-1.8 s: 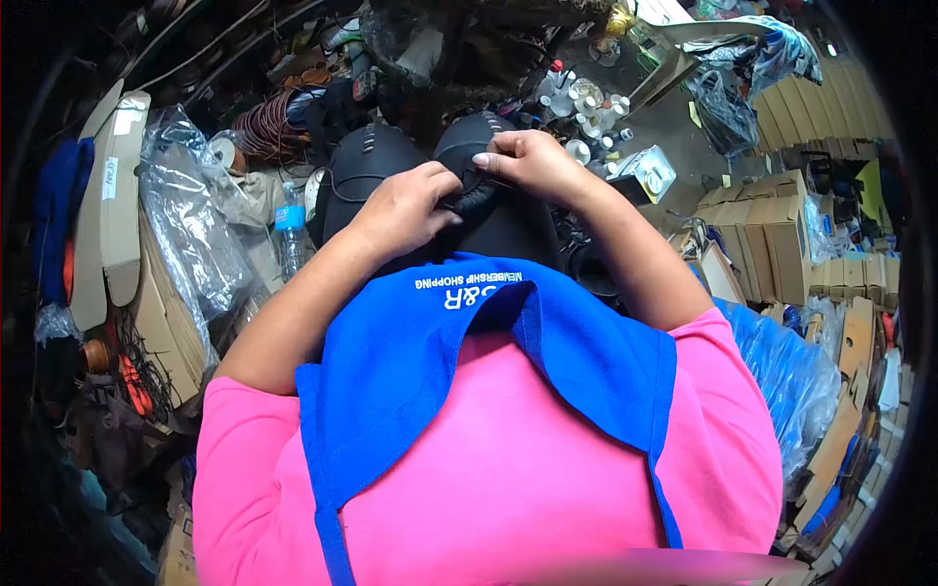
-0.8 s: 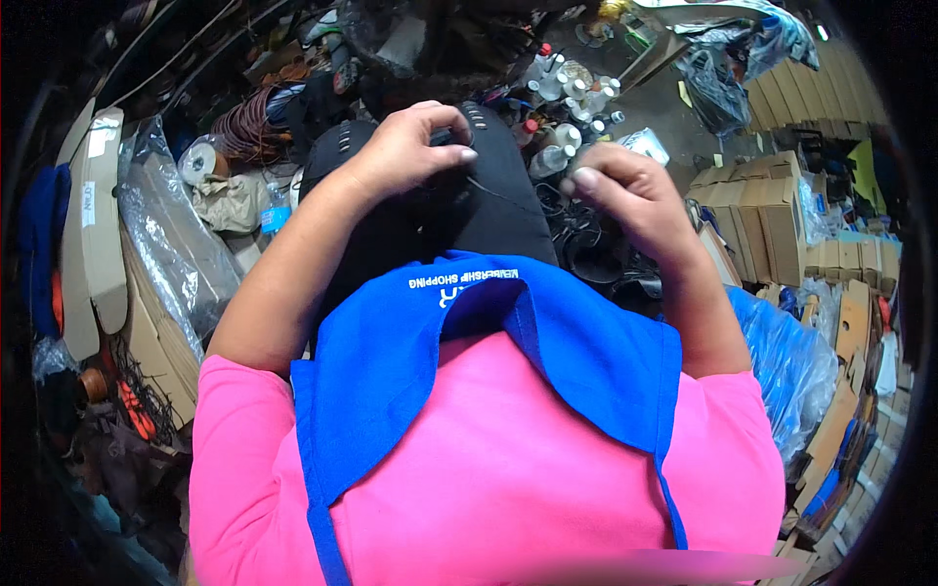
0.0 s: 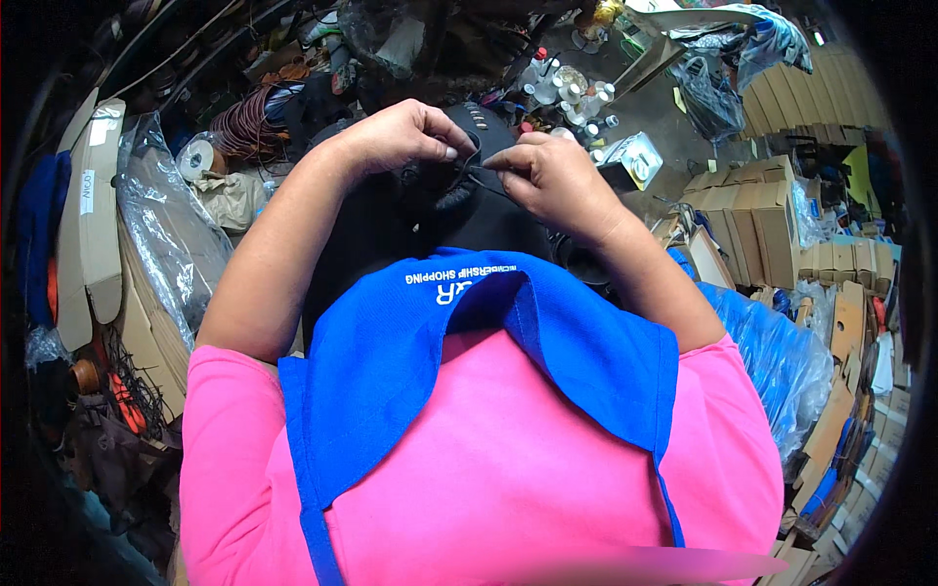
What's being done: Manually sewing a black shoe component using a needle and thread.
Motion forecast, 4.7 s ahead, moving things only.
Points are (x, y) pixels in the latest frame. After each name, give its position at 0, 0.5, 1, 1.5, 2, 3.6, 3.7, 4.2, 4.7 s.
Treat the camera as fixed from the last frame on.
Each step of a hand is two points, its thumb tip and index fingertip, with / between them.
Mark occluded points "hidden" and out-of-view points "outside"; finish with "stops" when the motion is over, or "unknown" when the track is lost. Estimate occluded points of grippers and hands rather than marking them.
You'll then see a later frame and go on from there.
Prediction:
black thread: (491, 188) (490, 184) (495, 185) (492, 183) (478, 159) (480, 185) (479, 185) (472, 177) (475, 176)
left hand: (450, 158)/(469, 150) (465, 161)/(477, 152) (462, 166)/(481, 154) (463, 164)/(480, 153) (407, 171)/(434, 155) (430, 173)/(451, 160) (433, 172)/(454, 160) (442, 176)/(447, 157) (432, 165)/(430, 160)
right hand: (507, 178)/(494, 165) (503, 173)/(490, 167) (506, 173)/(489, 167) (502, 173)/(486, 166) (498, 187)/(483, 166) (501, 177)/(478, 166) (500, 179)/(477, 167) (483, 179)/(469, 158) (496, 167)/(500, 163)

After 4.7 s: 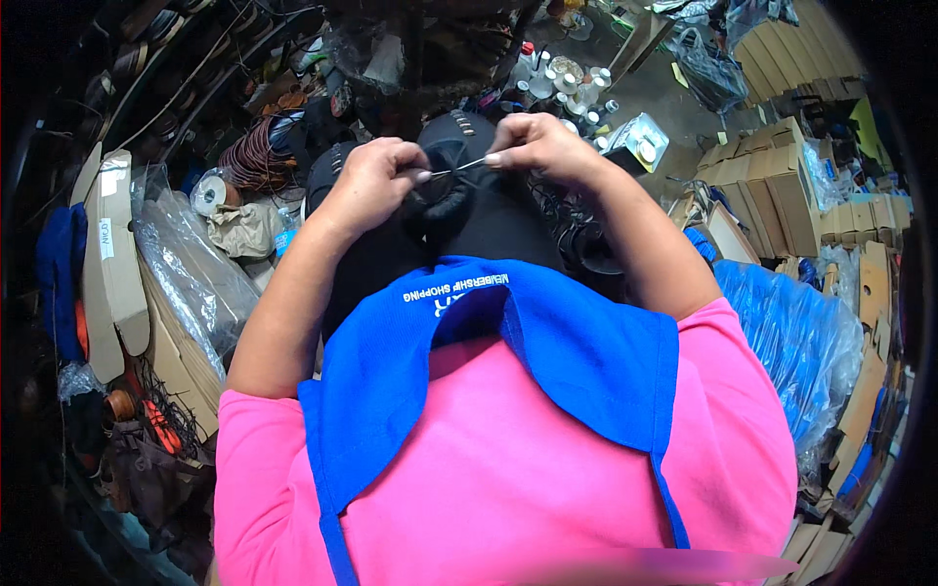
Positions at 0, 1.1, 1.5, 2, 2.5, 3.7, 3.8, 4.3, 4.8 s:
metal sewing needle: (472, 164) (427, 183) hidden hidden hidden hidden hidden hidden hidden
metal sewing needle: (440, 173) (466, 169) (469, 164) (473, 157) (477, 150) hidden hidden hidden hidden
black thread: (469, 180) (451, 178) (444, 170) (433, 171) (474, 167) (461, 180) (452, 183) (463, 178) (482, 169)
left hand: (425, 176)/(423, 171) (395, 195)/(396, 185) (343, 151)/(348, 158) (176, 259)/(170, 254) (437, 171)/(441, 144) (446, 188)/(466, 174) (445, 182)/(463, 165) (375, 207)/(379, 178) (360, 109)/(392, 142)
right hand: (488, 169)/(493, 164) (508, 168)/(495, 165) (506, 73)/(490, 86) (642, 165)/(643, 158) (505, 154)/(492, 146) (492, 174)/(478, 176) (489, 177)/(475, 177) (488, 181)/(486, 164) (518, 92)/(505, 107)

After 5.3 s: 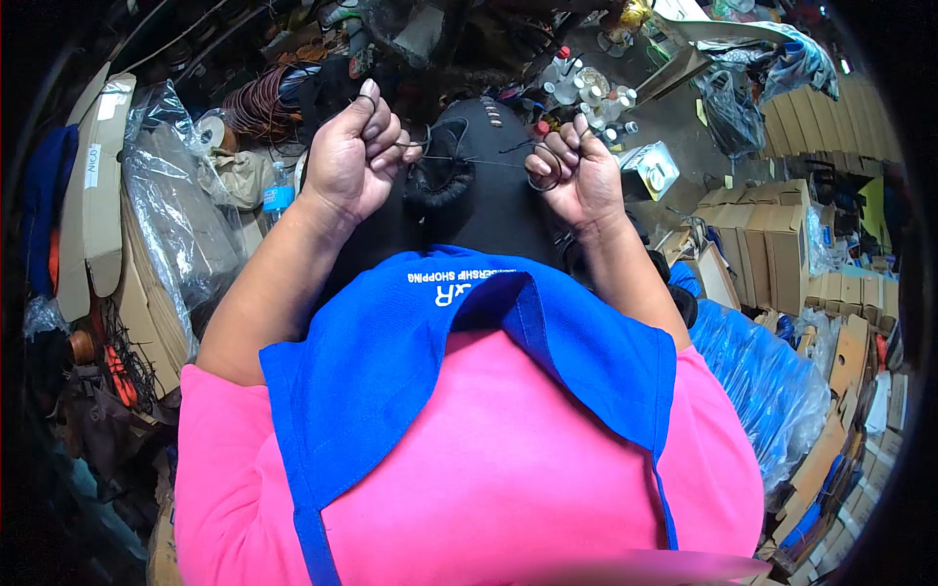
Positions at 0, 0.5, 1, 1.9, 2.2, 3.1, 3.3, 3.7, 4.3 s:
black shoe component: (440, 167) (440, 167) (456, 166) (451, 176) (442, 174) (443, 182) (449, 182) stops
black thread: (476, 161) (476, 160) (327, 175) (478, 208) (494, 187) (474, 206) (487, 186) (484, 187) (479, 178)
left hand: (360, 83)/(356, 130) (264, 166)/(266, 137) (440, 211)/(444, 181) (476, 164)/(477, 142) (468, 160)/(469, 150) (468, 162)/(483, 155) (468, 165)/(487, 157) (465, 162)/(482, 152) (401, 180)/(422, 166)
right hand: (584, 112)/(580, 147) (614, 186)/(613, 168) (466, 154)/(491, 144) (485, 194)/(502, 200) (535, 193)/(537, 193) (509, 186)/(499, 169) (512, 177)/(499, 165) (492, 179)/(486, 167) (502, 197)/(484, 174)

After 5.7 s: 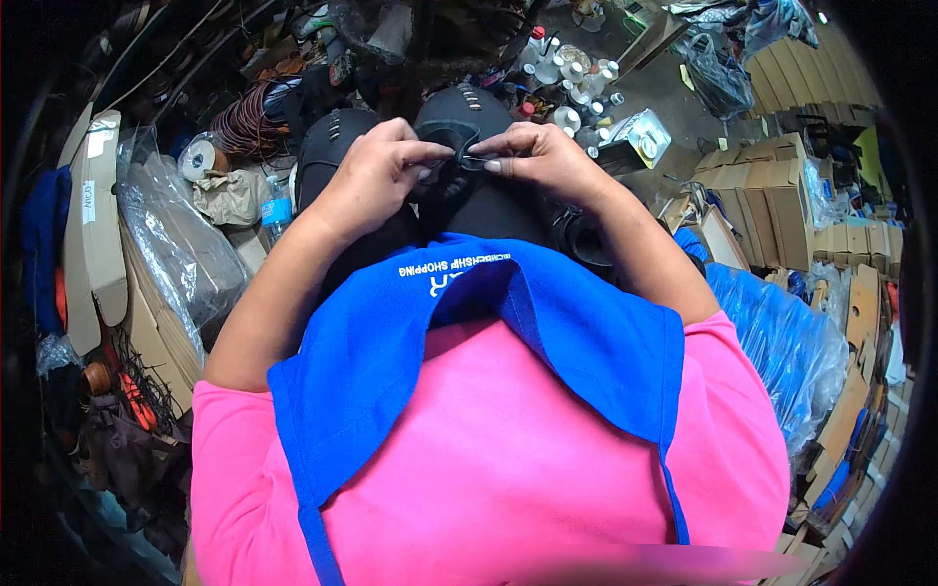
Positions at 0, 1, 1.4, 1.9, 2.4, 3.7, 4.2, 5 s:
black shoe component: (444, 167) (445, 163) (445, 163) (445, 162) (439, 165) (426, 160) (426, 160) (425, 168)
metal sewing needle: (469, 157) (477, 150) (485, 154) (492, 151) hidden hidden hidden hidden
metal sewing needle: hidden (441, 158) hidden hidden hidden hidden hidden (460, 148)
black thread: (469, 164) (472, 163) (502, 168) (502, 170) (446, 159) (438, 164) (430, 149) (462, 156)
left hand: (419, 169)/(444, 152) (414, 164)/(417, 152) (432, 162)/(439, 150) (436, 164)/(438, 153) (420, 164)/(422, 156) (358, 168)/(376, 162) (131, 223)/(123, 206) (442, 151)/(443, 138)
right hand: (489, 172)/(470, 154) (489, 155)/(496, 154) (529, 163)/(524, 155) (531, 135)/(535, 131) (487, 157)/(467, 150) (502, 126)/(475, 137) (657, 187)/(652, 178) (485, 142)/(478, 136)

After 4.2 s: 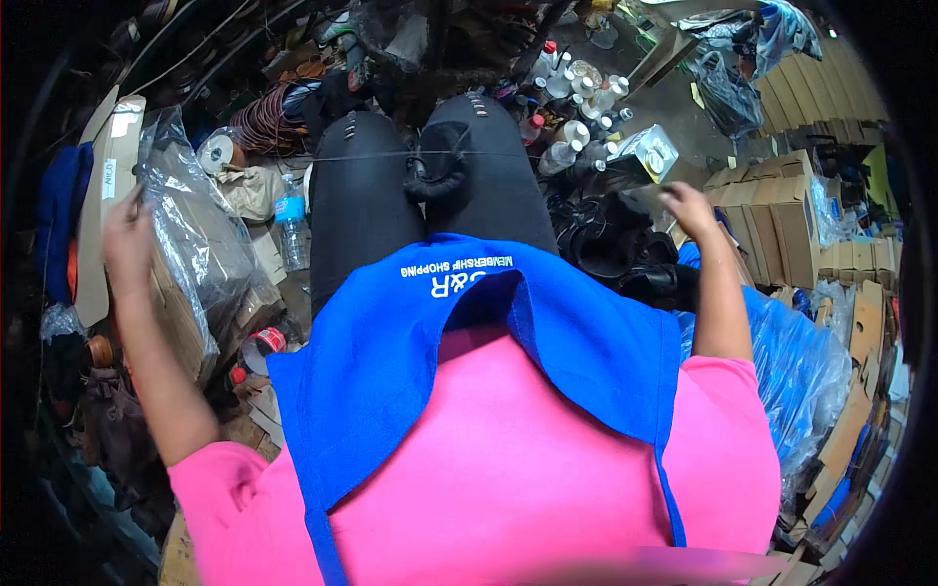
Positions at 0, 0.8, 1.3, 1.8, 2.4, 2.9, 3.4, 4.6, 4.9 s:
metal sewing needle: hidden (469, 153) hidden hidden hidden hidden hidden hidden (449, 195)
black thread: (440, 152) (470, 160) (489, 174) (463, 144) (466, 149) (470, 163) (491, 133) (358, 147) (362, 143)
left hand: (149, 203)/(142, 185) (452, 154)/(453, 142) (455, 165)/(471, 155) (447, 158)/(467, 142) (448, 162)/(460, 146) (433, 155)/(438, 132) (364, 79)/(394, 94) (441, 203)/(439, 176) (454, 203)/(439, 175)
right hand: (659, 200)/(655, 191) (492, 148)/(486, 142) (506, 177)/(488, 162) (493, 160)/(487, 158) (489, 152)/(488, 145) (493, 148)/(482, 144) (545, 80)/(519, 91) (469, 146)/(491, 154) (471, 141)/(475, 148)

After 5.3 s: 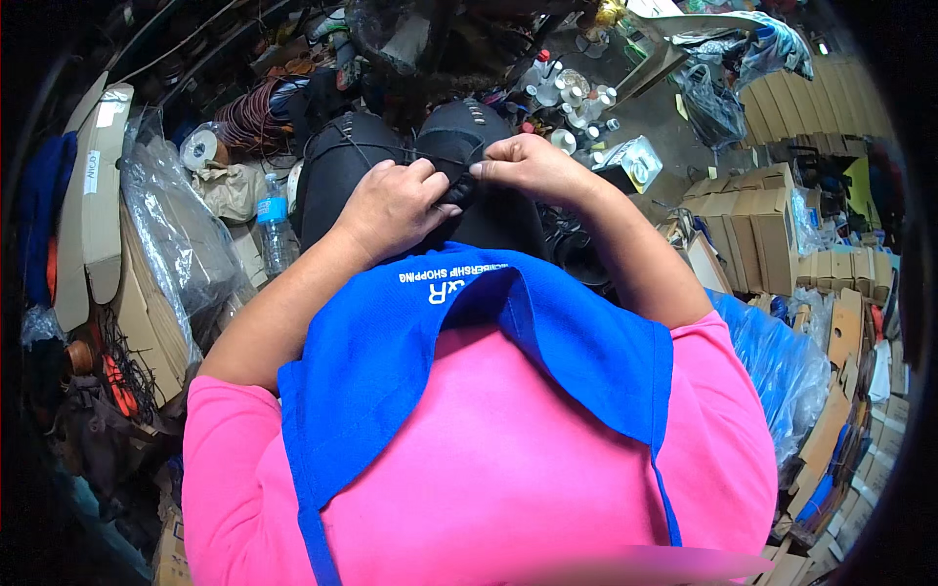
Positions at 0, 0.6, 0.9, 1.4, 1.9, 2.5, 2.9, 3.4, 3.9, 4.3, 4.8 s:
black shoe component: (451, 168) (436, 169) (433, 174) (434, 174) (440, 178) (442, 168) (443, 175) (448, 176) (453, 180) (448, 177) (446, 173)
metal sewing needle: hidden (500, 158) (469, 158) (468, 160) (469, 162) (458, 161) (461, 164) (466, 165) (469, 166) (471, 166) (480, 160)
metal sewing needle: hidden hidden hidden hidden hidden (436, 124) (452, 157) (454, 165) (450, 167) (447, 168) (442, 163)
black thread: (363, 145) (498, 185) (491, 182) (480, 173) (491, 176) (476, 151) (484, 182) (487, 185) (484, 189) (476, 180) (473, 173)
left hand: (450, 214)/(436, 192) (429, 143)/(434, 132) (456, 147)/(458, 138) (449, 154)/(469, 148) (458, 161)/(475, 150) (405, 141)/(432, 124) (416, 166)/(431, 154) (425, 166)/(444, 157) (437, 173)/(455, 166) (437, 174)/(444, 159) (426, 168)/(426, 156)
right hand: (474, 169)/(498, 181) (529, 174)/(518, 159) (502, 167)/(488, 158) (499, 171)/(488, 157) (504, 165)/(488, 157) (493, 179)/(479, 162) (498, 182)/(477, 164) (497, 174)/(476, 165) (496, 182)/(476, 170) (482, 177)/(472, 163) (492, 168)/(495, 166)

